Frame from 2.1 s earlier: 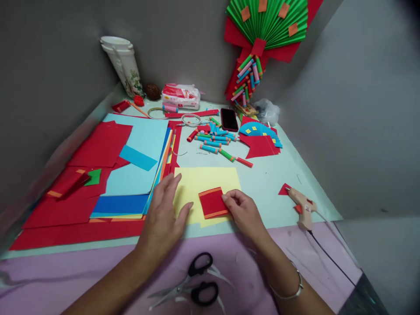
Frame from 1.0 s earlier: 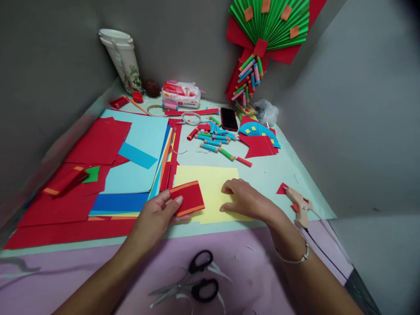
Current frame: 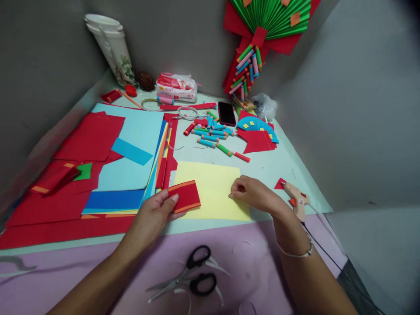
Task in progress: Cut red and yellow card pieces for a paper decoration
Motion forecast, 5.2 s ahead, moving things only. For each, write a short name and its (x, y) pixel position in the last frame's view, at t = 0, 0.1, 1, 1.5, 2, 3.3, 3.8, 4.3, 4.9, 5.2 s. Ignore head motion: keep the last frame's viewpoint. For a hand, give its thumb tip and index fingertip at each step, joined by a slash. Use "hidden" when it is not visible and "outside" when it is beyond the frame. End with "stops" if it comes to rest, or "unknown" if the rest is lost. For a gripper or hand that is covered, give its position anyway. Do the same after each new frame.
red card with orange borders: (184, 197) (184, 197) (184, 199) (184, 198) (186, 206) hidden hidden hidden (186, 226) (185, 205)
yellow card strip: (224, 207) (224, 208) (224, 202) (230, 196) (218, 206) (211, 211) (211, 212) (210, 211) (209, 211) (218, 204)
left hand: (186, 195)/(182, 199) (186, 196)/(181, 200) (184, 196)/(180, 202) (185, 197)/(179, 203) (192, 202)/(184, 215) (197, 207)/(195, 214) (195, 206)/(195, 215) (194, 206)/(199, 209) (191, 203)/(198, 208) (187, 199)/(186, 210)
right hand: (232, 196)/(235, 196) (228, 201)/(232, 194) (219, 195)/(225, 186) (228, 186)/(230, 184) (218, 199)/(220, 197) (209, 202)/(212, 200) (210, 201)/(212, 199) (210, 202)/(213, 203) (212, 202)/(214, 204) (222, 195)/(223, 198)

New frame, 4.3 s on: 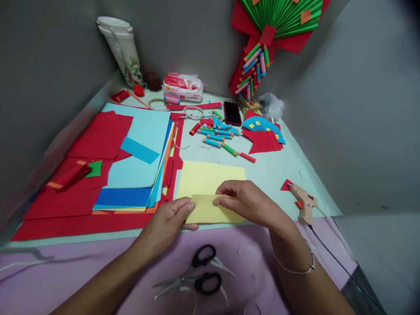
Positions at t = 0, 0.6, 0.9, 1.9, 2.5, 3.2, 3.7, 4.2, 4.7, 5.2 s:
red card with orange borders: hidden (193, 224) (192, 204) (201, 209) (202, 204) (203, 207) (202, 207) (202, 217) (199, 216) (181, 195)
yellow card strip: (216, 210) (216, 210) (224, 204) (225, 219) (223, 214) (221, 214) (221, 215) (220, 222) (218, 221) (205, 189)
left hand: (200, 204)/(206, 208) (198, 202)/(205, 207) (194, 198)/(192, 209) (195, 198)/(200, 201) (198, 203)/(205, 200) (200, 208)/(193, 222) (199, 211)/(207, 205) (203, 211)/(211, 211) (201, 210)/(209, 208) (180, 188)/(186, 187)
right hand: (217, 201)/(220, 202) (218, 202)/(220, 203) (229, 194)/(229, 197) (216, 208)/(216, 207) (213, 200)/(215, 200) (212, 196)/(213, 200) (211, 196)/(212, 200) (211, 204)/(210, 209) (208, 203)/(207, 207) (206, 264)/(210, 269)

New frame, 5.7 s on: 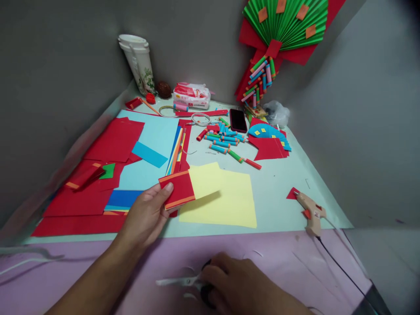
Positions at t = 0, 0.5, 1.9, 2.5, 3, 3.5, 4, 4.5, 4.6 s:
black-handled scissors: (195, 282) (207, 231) (208, 225) stops
right hand: (209, 299)/(203, 288) (206, 261)/(204, 229) (203, 244)/(203, 221) stops

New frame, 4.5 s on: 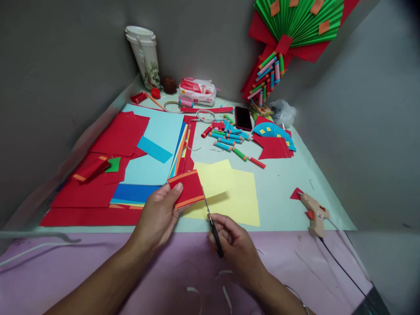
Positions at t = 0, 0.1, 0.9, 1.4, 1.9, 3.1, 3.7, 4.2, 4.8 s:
red card with orange borders: (187, 190) (187, 190) (191, 194) (194, 197) (196, 197) (178, 184) (196, 201) (203, 211) (231, 192)
yellow card strip: (212, 179) (212, 179) (217, 184) (220, 187) (221, 188) stops
small yellow card piece: hidden hidden hidden hidden hidden (160, 183) (180, 188) (202, 193) (202, 193)
black-handled scissors: (211, 219) (211, 219) (213, 218) (214, 218) (215, 216) (209, 221) (194, 268) (198, 269) (198, 269)
left hand: (190, 183)/(191, 177) (190, 183)/(191, 177) (193, 186)/(195, 180) (197, 189)/(199, 185) (196, 188)/(200, 185) (181, 179)/(182, 177) (199, 193)/(197, 181) (204, 195)/(206, 187) (204, 196)/(198, 178)
right hand: (208, 237)/(207, 219) (208, 237)/(207, 219) (209, 233)/(209, 215) (209, 230)/(210, 212) (210, 229)/(210, 212) (207, 237)/(209, 223) (201, 278)/(206, 282) (213, 214)/(218, 214) (238, 186)/(238, 186)

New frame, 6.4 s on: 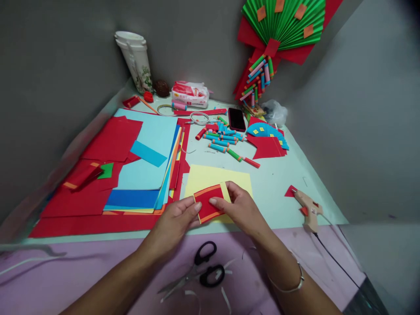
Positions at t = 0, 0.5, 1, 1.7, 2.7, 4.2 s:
red card with orange borders: (209, 204) (209, 204) (208, 204) (204, 205) (193, 196) (188, 192)
yellow card strip: (224, 192) (224, 192) (224, 193) (221, 195) (208, 193) (205, 186)
black-handled scissors: (194, 272) (194, 272) (194, 272) (194, 272) (189, 282) (217, 225)
left hand: (203, 207)/(203, 199) (203, 205)/(203, 199) (203, 202)/(205, 197) (206, 205)/(210, 198) (194, 193)/(190, 197) (189, 192)/(182, 202)
right hand: (211, 200)/(213, 191) (213, 198)/(212, 195) (213, 200)/(211, 197) (209, 201)/(210, 201) (198, 291)/(201, 287) (217, 247)/(213, 223)

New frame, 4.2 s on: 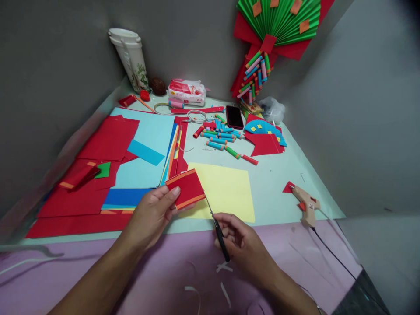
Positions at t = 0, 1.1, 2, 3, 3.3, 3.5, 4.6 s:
red card with orange borders: (186, 189) (186, 190) (189, 193) (193, 196) (193, 196) (195, 198) (190, 194)
yellow card strip: (202, 183) (203, 183) (207, 185) (210, 188) (211, 188) (212, 188) (172, 186)
black-handled scissors: (215, 221) (216, 220) (216, 218) (217, 214) (217, 214) (217, 212) (198, 272)
left hand: (186, 190)/(179, 199) (186, 189)/(186, 193) (192, 191)/(186, 200) (197, 198)/(193, 197) (197, 197)/(190, 202) (199, 199)/(197, 197) (190, 193)/(190, 188)
right hand: (215, 243)/(212, 220) (215, 238)/(211, 217) (214, 236)/(211, 214) (214, 229)/(212, 210) (216, 227)/(213, 210) (215, 227)/(213, 209) (217, 275)/(214, 280)

